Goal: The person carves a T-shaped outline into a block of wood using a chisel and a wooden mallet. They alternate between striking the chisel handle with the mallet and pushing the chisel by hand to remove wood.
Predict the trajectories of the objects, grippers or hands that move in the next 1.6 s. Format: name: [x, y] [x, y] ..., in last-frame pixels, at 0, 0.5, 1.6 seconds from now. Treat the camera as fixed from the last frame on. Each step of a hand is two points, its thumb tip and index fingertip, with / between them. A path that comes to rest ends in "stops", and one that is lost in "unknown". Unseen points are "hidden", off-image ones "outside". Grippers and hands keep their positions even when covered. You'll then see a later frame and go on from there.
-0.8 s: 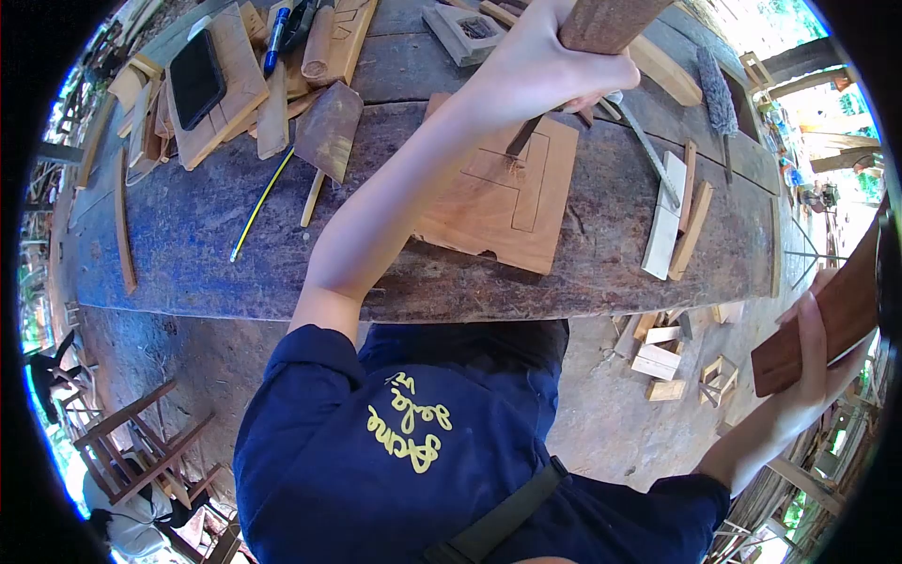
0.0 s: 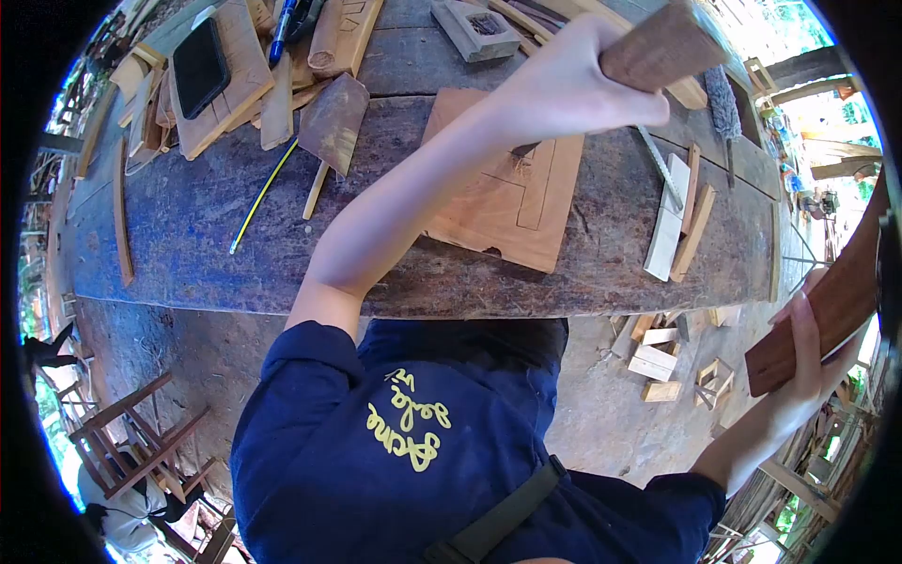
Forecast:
wooden-handled chisel: [637, 65] [652, 74] [657, 84]
dark wooden mallet: [832, 307] [832, 328] [874, 346]
left hand: [661, 108]/[636, 105] [668, 125]/[648, 115] [669, 136]/[646, 119]
right hand: [803, 300]/[834, 266] [824, 282]/[868, 249] unknown

